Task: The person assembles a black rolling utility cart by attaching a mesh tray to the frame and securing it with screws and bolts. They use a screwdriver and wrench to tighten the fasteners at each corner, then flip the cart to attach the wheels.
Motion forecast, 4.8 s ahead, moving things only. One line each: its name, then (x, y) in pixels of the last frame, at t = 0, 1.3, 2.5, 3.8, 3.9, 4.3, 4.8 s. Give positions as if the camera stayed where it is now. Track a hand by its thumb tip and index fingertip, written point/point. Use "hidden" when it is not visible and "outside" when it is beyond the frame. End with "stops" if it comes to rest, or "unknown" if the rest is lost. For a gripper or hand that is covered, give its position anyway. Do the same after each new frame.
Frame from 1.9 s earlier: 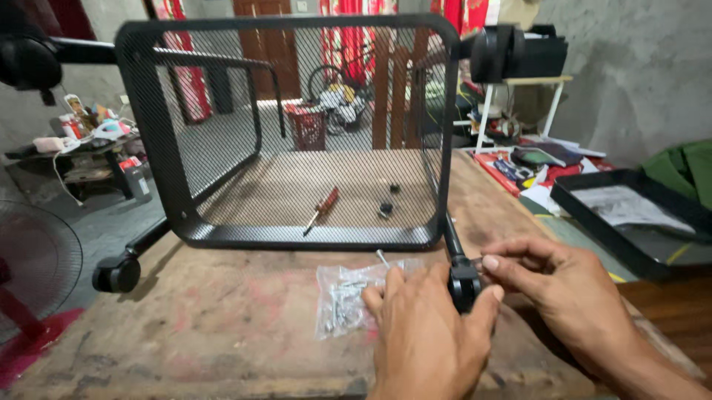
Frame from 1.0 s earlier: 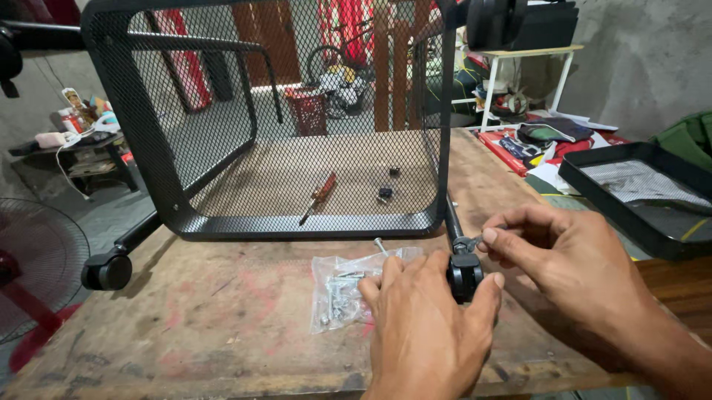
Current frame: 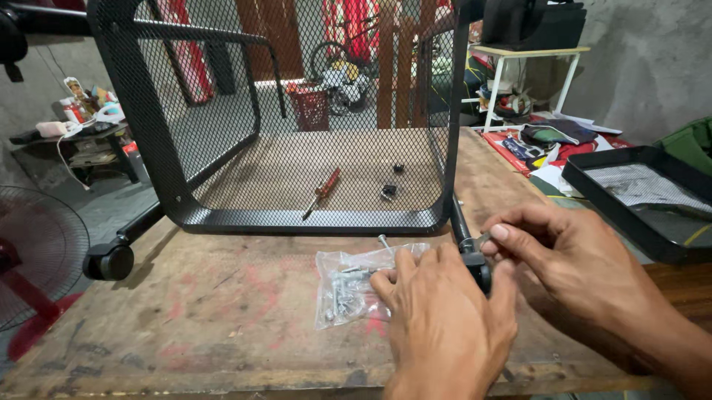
right hand: (494, 230)/(489, 238) (472, 221)/(482, 220) (484, 218)/(483, 218) (497, 231)/(492, 232) (498, 229)/(492, 230) (499, 245)/(494, 237) (500, 238)/(500, 230)

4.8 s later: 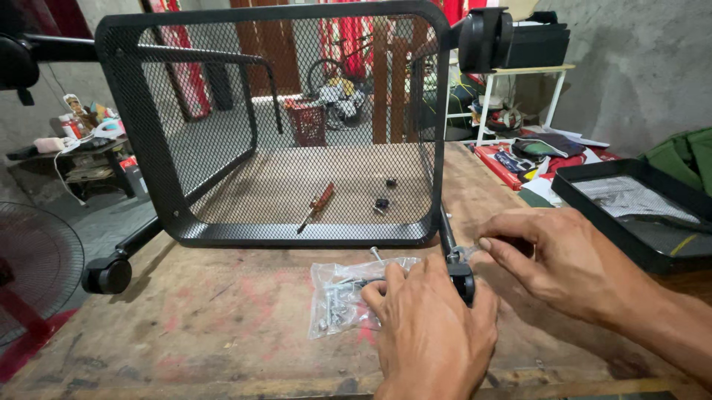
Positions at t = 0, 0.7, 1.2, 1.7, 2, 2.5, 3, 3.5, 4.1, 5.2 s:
small flat metal wrench: (468, 251) (463, 248) (467, 251) (467, 258) (469, 259) (465, 258) (465, 262) (467, 258) (448, 243) hidden
left hand: (488, 282)/(447, 260) (485, 285)/(447, 261) (441, 221)/(447, 244) (448, 219)/(461, 241) (447, 220)/(456, 241) (448, 219)/(459, 241) (448, 222)/(456, 240) (449, 221)/(461, 243) (451, 226)/(473, 237) (454, 228)/(467, 244)
right hand: (487, 249)/(488, 241) (478, 252)/(471, 236) (471, 258)/(475, 249) (478, 260)/(479, 259) (482, 263)/(481, 269) (481, 260)/(477, 260) (479, 269)/(483, 274) (478, 264)/(483, 266) (442, 237)/(436, 230) (419, 267)/(418, 260)

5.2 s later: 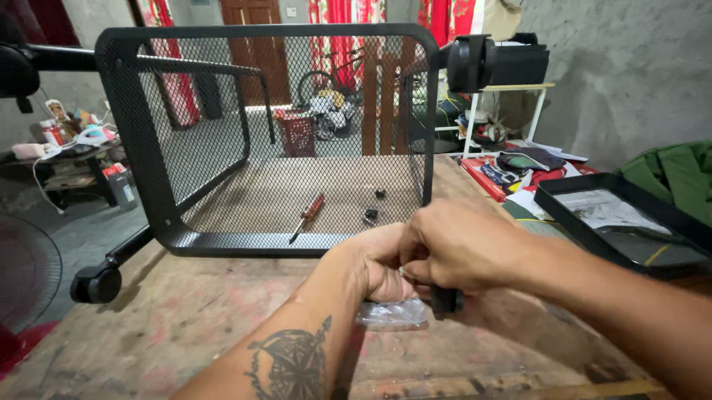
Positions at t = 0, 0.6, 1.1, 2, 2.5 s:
small flat metal wrench: hidden (455, 227) (472, 263) (467, 267) (465, 270)
black caster wheel: (447, 299) (447, 299) (455, 287) (451, 293) (450, 292)
clear plastic bag of screws: (387, 312) (374, 307) (340, 297) stops
left hand: (443, 237)/(456, 253) (428, 223)/(435, 251) (466, 290)/(433, 287) (476, 295)/(455, 284) (475, 292)/(460, 284)
right hand: (410, 275)/(409, 268) (471, 211)/(466, 223) (498, 257)/(484, 260) (493, 262)/(479, 259) (489, 267)/(477, 269)

